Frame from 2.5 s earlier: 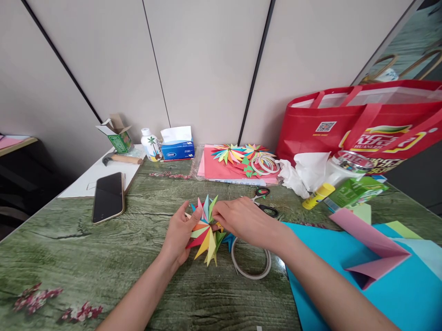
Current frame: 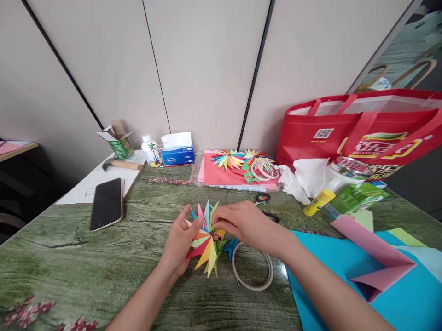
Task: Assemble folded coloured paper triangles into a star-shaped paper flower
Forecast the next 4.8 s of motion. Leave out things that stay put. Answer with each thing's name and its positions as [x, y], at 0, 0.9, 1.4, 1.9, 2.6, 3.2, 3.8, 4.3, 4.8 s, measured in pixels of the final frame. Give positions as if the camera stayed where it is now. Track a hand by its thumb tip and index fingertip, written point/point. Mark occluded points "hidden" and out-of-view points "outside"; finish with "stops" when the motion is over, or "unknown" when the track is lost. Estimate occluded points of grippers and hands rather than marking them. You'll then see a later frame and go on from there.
multicoloured paper star flower: [207, 235] [199, 227] [205, 230] [203, 230] [206, 233] [206, 231] [194, 221] [196, 221] [199, 226]
pale yellow folded paper triangle: hidden hidden hidden hidden [213, 265] [213, 265] [214, 261] [229, 213] [217, 200]
left hand: [205, 215]/[189, 206] [196, 210]/[190, 202] [202, 213]/[185, 202] [200, 211]/[185, 201] [204, 215]/[187, 200] [204, 214]/[185, 201] [190, 206]/[177, 196] [192, 207]/[178, 196] [197, 210]/[178, 195]
right hand: [217, 223]/[220, 228] [225, 218]/[227, 221] [241, 215]/[237, 215] [230, 220]/[225, 221] [209, 229]/[216, 223] [207, 228]/[210, 225] [215, 275]/[208, 264] [225, 208]/[224, 211] [221, 201]/[220, 197]

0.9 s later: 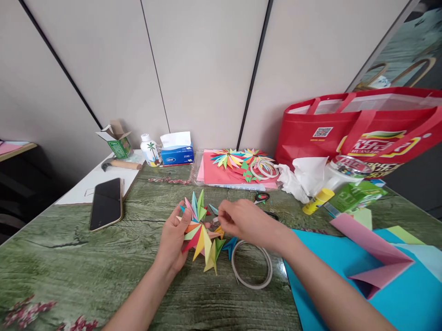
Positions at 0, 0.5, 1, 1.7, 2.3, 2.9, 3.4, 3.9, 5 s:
multicoloured paper star flower: [198, 226] [204, 229] [202, 229] [205, 232] [205, 230] [193, 220] [195, 221] [198, 225] [200, 226]
pale yellow folded paper triangle: hidden hidden hidden [212, 263] [212, 263] [213, 260] [228, 212] [216, 199] [209, 207]
left hand: [195, 209]/[189, 201] [201, 212]/[185, 202] [199, 210]/[184, 201] [203, 215]/[186, 200] [203, 214]/[185, 200] [189, 205]/[177, 195] [191, 206]/[177, 195] [196, 209]/[177, 195] [196, 210]/[176, 197]
right hand: [224, 217]/[227, 220] [240, 214]/[236, 215] [230, 219]/[225, 220] [209, 228]/[215, 222] [206, 227]/[209, 224] [214, 274]/[207, 263] [224, 207]/[223, 210] [220, 201]/[219, 196] [208, 210]/[208, 210]

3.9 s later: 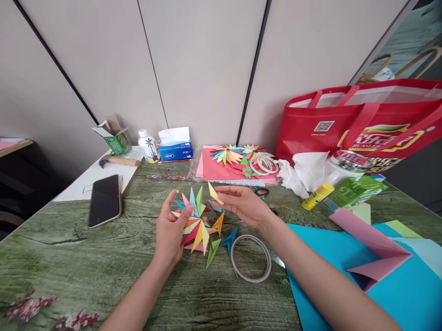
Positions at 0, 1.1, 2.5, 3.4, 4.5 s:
pale yellow folded paper triangle: [215, 194] [208, 202] [206, 201] [205, 203] [206, 205]
right hand: [218, 196]/[218, 192] [207, 206]/[206, 206] [204, 214]/[207, 208] [201, 219]/[207, 212] [203, 216]/[209, 205]

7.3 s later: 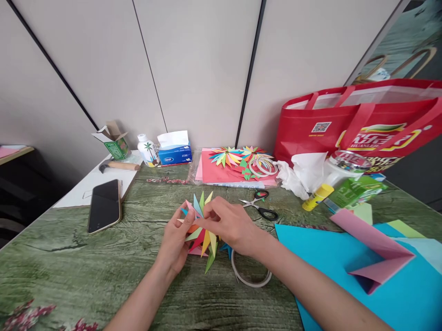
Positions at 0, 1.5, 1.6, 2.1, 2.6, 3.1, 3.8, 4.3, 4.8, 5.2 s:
pale yellow folded paper triangle: [208, 200] [208, 208] [207, 209] [202, 205] stops
left hand: [197, 211]/[193, 205] [205, 221]/[195, 204] [206, 222]/[196, 208] [203, 219]/[190, 204] [202, 219]/[185, 203] stops
right hand: [200, 222]/[207, 224] [210, 212]/[214, 209] [210, 213]/[212, 210] [208, 211]/[208, 215] [206, 211]/[209, 217] [206, 210]/[208, 217] [207, 209]/[208, 216] [204, 212]/[207, 215] [202, 214]/[209, 212] [206, 214]/[212, 205]

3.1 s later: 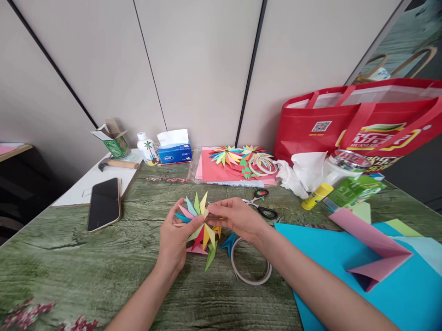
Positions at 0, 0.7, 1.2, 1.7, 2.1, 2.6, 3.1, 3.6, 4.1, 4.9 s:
pale yellow folded paper triangle: [203, 203] [204, 204] [203, 203] [203, 204] [202, 202] [200, 201] [201, 202] [205, 205] [204, 205] [199, 195]
right hand: [206, 208]/[208, 215] [207, 207]/[208, 214] [204, 210]/[207, 213] [202, 212]/[209, 210] [206, 212]/[212, 203] [207, 213]/[205, 211] [206, 213]/[205, 209] [207, 217]/[208, 216] [203, 216]/[207, 220] [211, 227]/[207, 214]

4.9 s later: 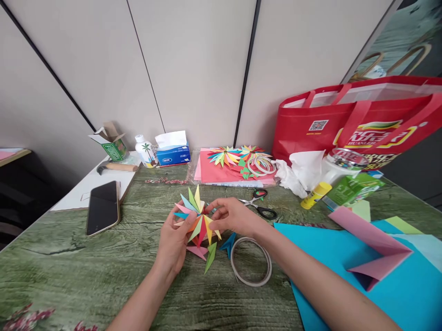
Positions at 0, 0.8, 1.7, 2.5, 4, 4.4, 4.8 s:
multicoloured paper star flower: [198, 218] [200, 222] [204, 227] [206, 229] [206, 237] stops
pale yellow folded paper triangle: [198, 197] [195, 202] [202, 208] [204, 209] [209, 214] stops
left hand: [197, 214]/[189, 203] [198, 215]/[182, 199] [205, 222]/[184, 200] [206, 223]/[183, 201] [209, 225]/[189, 203] stops
right hand: [210, 229]/[206, 216] [209, 219]/[207, 212] stops

